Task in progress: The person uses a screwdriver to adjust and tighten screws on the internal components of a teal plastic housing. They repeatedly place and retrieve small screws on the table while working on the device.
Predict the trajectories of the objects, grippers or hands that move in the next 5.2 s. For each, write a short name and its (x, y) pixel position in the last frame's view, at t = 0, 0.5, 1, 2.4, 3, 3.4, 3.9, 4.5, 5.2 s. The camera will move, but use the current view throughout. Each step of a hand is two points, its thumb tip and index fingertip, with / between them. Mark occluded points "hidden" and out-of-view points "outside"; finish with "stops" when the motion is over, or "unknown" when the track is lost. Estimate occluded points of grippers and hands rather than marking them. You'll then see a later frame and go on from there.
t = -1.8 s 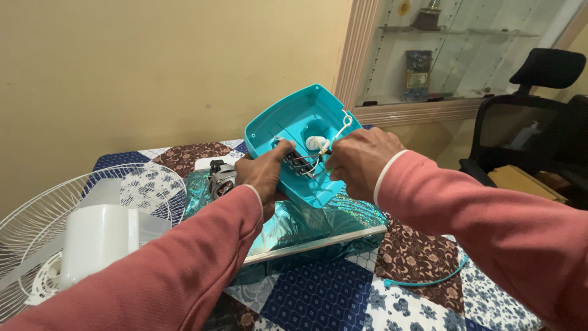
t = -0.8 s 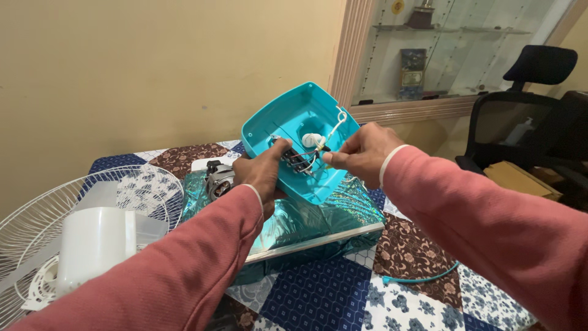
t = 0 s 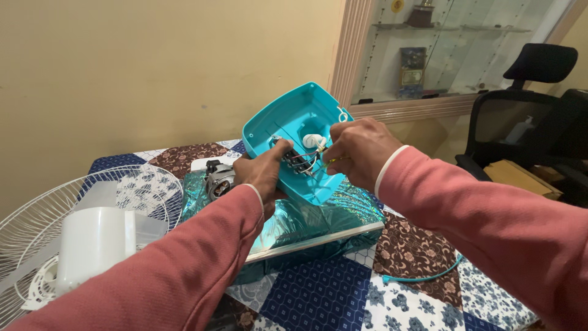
yellow-handled screwdriver: (331, 162) (344, 162) (332, 163) (326, 162) (342, 154) (327, 158) (331, 151) (328, 152) (332, 150)
left hand: (289, 142)/(279, 155) (286, 141)/(271, 152) (288, 141)/(276, 156) (286, 141)/(272, 155) (284, 138)/(271, 151) (287, 139)/(271, 151) (285, 139)/(272, 151) (286, 139)/(271, 149) (283, 137)/(267, 152)
right hand: (332, 173)/(327, 164) (328, 165)/(337, 163) (336, 170)/(330, 162) (334, 163)/(336, 162) (318, 157)/(329, 155) (330, 159)/(337, 157) (331, 159)/(324, 149) (325, 156)/(328, 153) (321, 165)/(325, 143)

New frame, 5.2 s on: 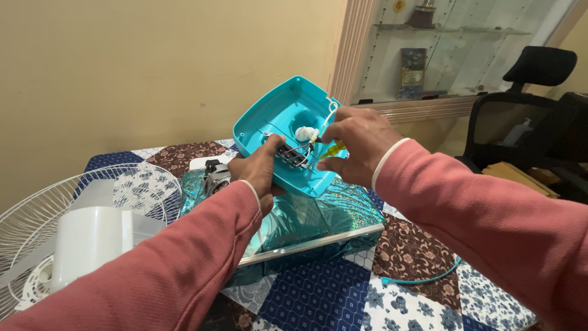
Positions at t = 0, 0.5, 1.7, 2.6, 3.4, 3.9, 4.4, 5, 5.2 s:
yellow-handled screwdriver: (332, 151) (330, 149) (332, 146) (339, 145) (338, 149) (327, 134) (313, 142) stops
right hand: (320, 166)/(324, 144) (328, 159)/(327, 153) (331, 160)/(327, 153) (320, 155)/(333, 150) (326, 160)/(328, 154) (313, 153)/(322, 149) (304, 155)/(311, 146) stops

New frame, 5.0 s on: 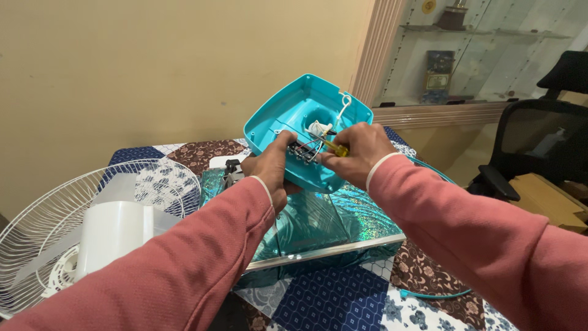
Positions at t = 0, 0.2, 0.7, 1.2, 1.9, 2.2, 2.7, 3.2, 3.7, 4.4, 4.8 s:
teal fan base housing with motor: (308, 130) (308, 131) (310, 130) (311, 131) (311, 131) (311, 132) (313, 132) (312, 134) (325, 183) (332, 199) (331, 198)
yellow-handled screwdriver: (333, 146) (330, 148) (328, 150) (332, 152) (331, 156) (334, 148) (332, 154) (355, 148) (381, 159) (387, 180) (387, 184)
left hand: (293, 133)/(277, 150) (294, 134)/(278, 149) (293, 132)/(283, 145) (296, 134)/(280, 150) (296, 133)/(274, 151) (297, 133)/(276, 153) (298, 134)/(274, 154) (298, 135)/(277, 154) (313, 184)/(309, 184) (315, 210)/(298, 199) (310, 214)/(288, 200)
right hand: (321, 158)/(334, 151) (321, 158)/(334, 152) (325, 162)/(325, 153) (323, 160)/(332, 154) (325, 164)/(322, 153) (322, 161)/(328, 152) (328, 166)/(330, 156) (335, 165)/(338, 158) (350, 181)/(347, 181) (357, 205)/(355, 202) (356, 208)/(355, 204)

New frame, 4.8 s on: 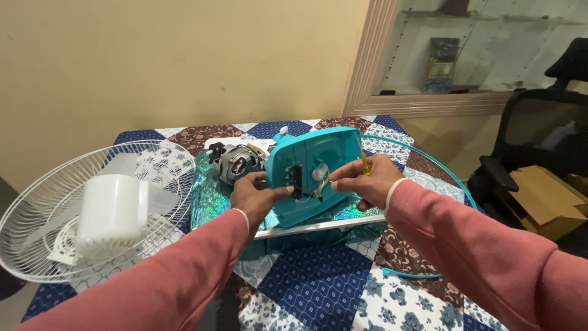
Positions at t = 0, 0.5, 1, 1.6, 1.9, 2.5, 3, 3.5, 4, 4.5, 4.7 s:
yellow-handled screwdriver: (365, 163) (342, 167) (280, 181) (132, 234) (123, 266) (188, 299) (203, 302) (210, 302) (217, 302) stops
left hand: (292, 190)/(274, 177) (288, 182)/(280, 171) (227, 208)/(230, 204) (30, 271)/(40, 264) (26, 305)/(34, 301) (59, 321)/(66, 314) outside outside outside outside outside
right hand: (335, 185)/(334, 182) (310, 183)/(307, 184) (242, 197)/(244, 200) (81, 256)/(95, 256) (76, 292)/(88, 287) (155, 325)/(164, 320) (173, 326)/(179, 320) (182, 326)/(186, 322) (188, 328)/(190, 322) stops

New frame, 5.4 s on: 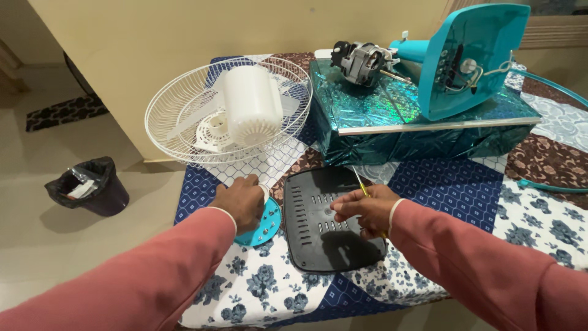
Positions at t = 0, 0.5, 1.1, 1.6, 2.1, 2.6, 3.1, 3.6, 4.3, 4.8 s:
yellow-handled screwdriver: (364, 189) (364, 191) (364, 191) (367, 192) (369, 196) (366, 198) (366, 199) (362, 191) (374, 222) (395, 235)
left hand: (253, 223)/(257, 216) (255, 217)/(255, 209) (252, 208)/(253, 204) (258, 209)/(257, 207) (262, 217)/(264, 215) (264, 218)/(269, 215) (255, 213)/(272, 203) (229, 196)/(242, 185) (225, 207)/(238, 195) (233, 212)/(243, 198)
right hand: (338, 209)/(334, 207) (339, 209)/(336, 209) (339, 208)/(337, 209) (342, 208)/(339, 209) (341, 214)/(344, 214) (342, 215)/(341, 217) (338, 217)/(341, 217) (341, 211)/(335, 209) (345, 227)/(343, 225) (372, 238)/(366, 230)

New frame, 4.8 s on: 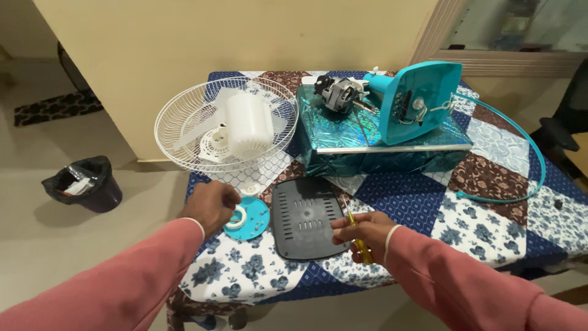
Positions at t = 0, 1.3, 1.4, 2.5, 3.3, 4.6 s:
yellow-handled screwdriver: (356, 232) (433, 151) (434, 147) (417, 132) (455, 128) (458, 123)
left hand: (229, 211)/(237, 200) (411, 165)/(403, 155) (417, 162)/(408, 153) (411, 134)/(405, 115) (460, 131)/(446, 115) (413, 117)/(388, 92)
right hand: (338, 234)/(335, 228) (435, 156)/(425, 148) (435, 153)/(425, 145) (416, 135)/(407, 132) (457, 134)/(445, 128) (454, 126)/(447, 122)

